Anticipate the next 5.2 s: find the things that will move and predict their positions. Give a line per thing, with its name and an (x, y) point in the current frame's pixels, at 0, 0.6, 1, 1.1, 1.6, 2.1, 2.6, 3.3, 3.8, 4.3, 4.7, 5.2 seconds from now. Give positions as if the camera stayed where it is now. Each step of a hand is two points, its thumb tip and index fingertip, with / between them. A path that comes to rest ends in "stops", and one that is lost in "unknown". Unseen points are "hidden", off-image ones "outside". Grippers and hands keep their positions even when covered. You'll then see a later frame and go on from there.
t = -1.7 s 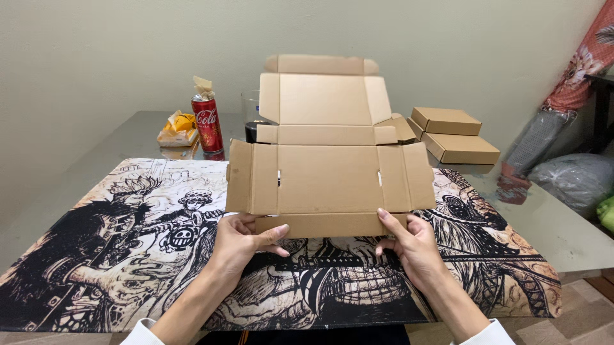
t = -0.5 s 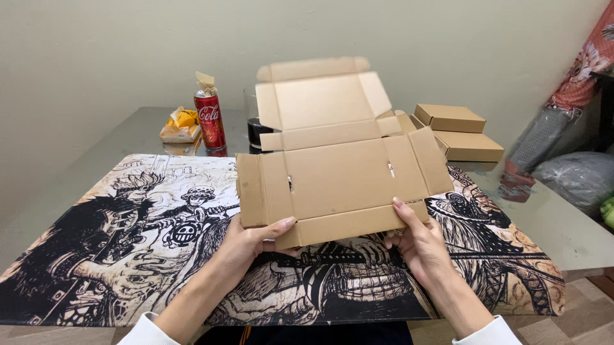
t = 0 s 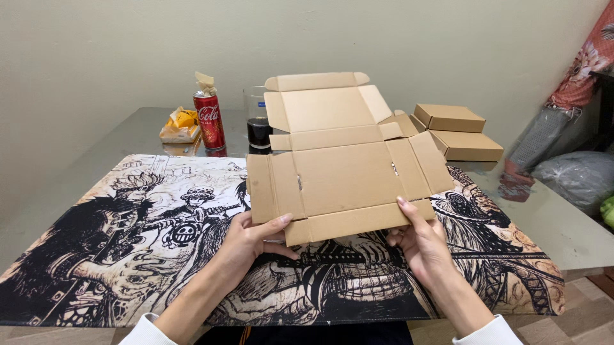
flat unfolded cardboard box: (337, 141) (343, 146) (351, 142) (353, 142) (333, 155) (325, 160) (303, 184) (296, 173) (291, 166) (289, 169) (285, 165) (275, 157)
left hand: (289, 218)/(295, 211) (287, 218)/(296, 212) (301, 228)/(310, 228) (298, 224)/(307, 221) (293, 223)/(299, 221) (282, 215)/(289, 213) (301, 233)/(294, 217) (303, 232)/(302, 232) (300, 227)/(302, 229) (300, 228)/(302, 230) (298, 225)/(302, 239) (292, 219)/(298, 229)
right hand: (399, 202)/(407, 202) (400, 204)/(411, 202) (390, 209)/(395, 209) (389, 210)/(393, 211) (396, 205)/(398, 207) (381, 219)/(386, 211) (381, 215)/(377, 214) (372, 222)/(364, 216) (369, 225)/(363, 217) (370, 226)/(364, 215) (367, 227)/(360, 218) (368, 222)/(368, 231)

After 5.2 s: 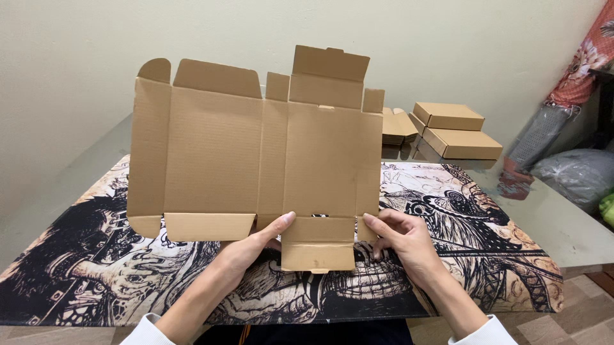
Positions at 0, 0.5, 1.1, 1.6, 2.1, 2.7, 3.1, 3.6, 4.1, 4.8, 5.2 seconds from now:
flat unfolded cardboard box: (274, 156) (273, 159) (282, 162) (286, 167) (280, 168) (279, 172) (277, 169) (284, 161) (294, 158) (290, 161) (283, 162)
left hand: (292, 218)/(298, 228) (292, 217)/(297, 220) (296, 222)/(298, 222) (302, 226)/(292, 209) (301, 226)/(291, 207) (303, 227)/(294, 209) (299, 227)/(290, 206) (294, 214)/(299, 221) (285, 208)/(294, 215) (298, 220)/(303, 236) (297, 219)/(291, 227)
right hand: (368, 221)/(368, 230) (374, 216)/(373, 228) (363, 232)/(353, 222) (355, 239)/(347, 229) (349, 241)/(343, 226) (350, 237)/(343, 228) (346, 237)/(343, 239) (355, 226)/(351, 223) (363, 220)/(358, 216) (363, 224)/(357, 220) (349, 240)/(349, 240)

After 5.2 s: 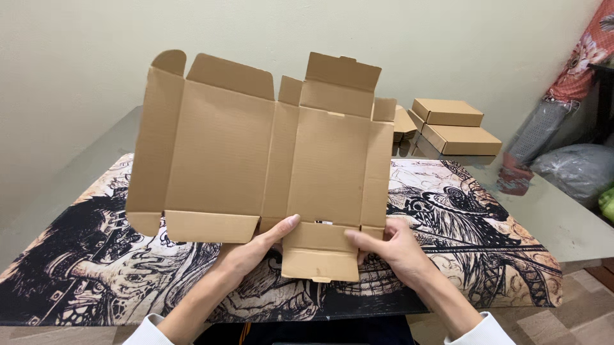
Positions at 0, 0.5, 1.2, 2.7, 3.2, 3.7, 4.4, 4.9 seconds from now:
flat unfolded cardboard box: (281, 159) (284, 157) (336, 140) stops
left hand: (295, 216)/(290, 224) (281, 215)/(301, 231) (296, 219)/(295, 211) (294, 219)/(297, 212) (293, 218)/(296, 214) (293, 219)/(296, 215) (289, 214)/(291, 210) (289, 216)/(292, 210)
right hand: (348, 236)/(348, 236) (363, 219)/(364, 213) (419, 190)/(415, 190) (415, 190)/(418, 191) (400, 194)/(406, 189) (407, 193)/(416, 189) (397, 198)/(400, 192) (395, 202)/(402, 195)

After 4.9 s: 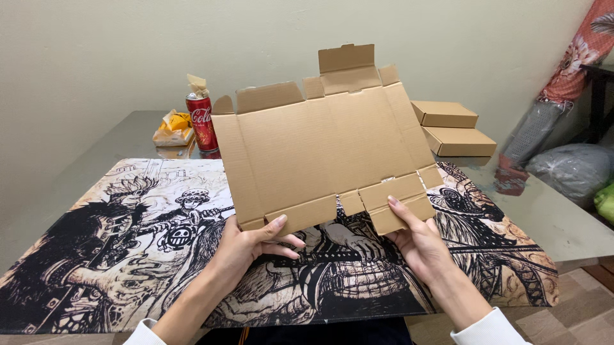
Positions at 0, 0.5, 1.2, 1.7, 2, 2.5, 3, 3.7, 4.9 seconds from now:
flat unfolded cardboard box: (332, 144) (333, 147) (335, 148) (337, 145) (336, 148) (353, 156) (356, 157) (355, 165) (343, 157)
left hand: (286, 220)/(288, 213) (291, 224)/(290, 213) (299, 234)/(300, 223) (300, 236)/(304, 225) (300, 237)/(304, 226) (307, 247)/(305, 233) (308, 247)/(304, 229) (306, 244)/(302, 228) (307, 251)/(301, 225)
right hand: (391, 203)/(398, 197) (388, 205)/(387, 208) (386, 207)/(383, 208) (381, 209)/(377, 214) (375, 210)/(369, 231) (373, 208)/(369, 222) (370, 210)/(368, 224) (365, 213)/(370, 242) (356, 229)/(354, 235)

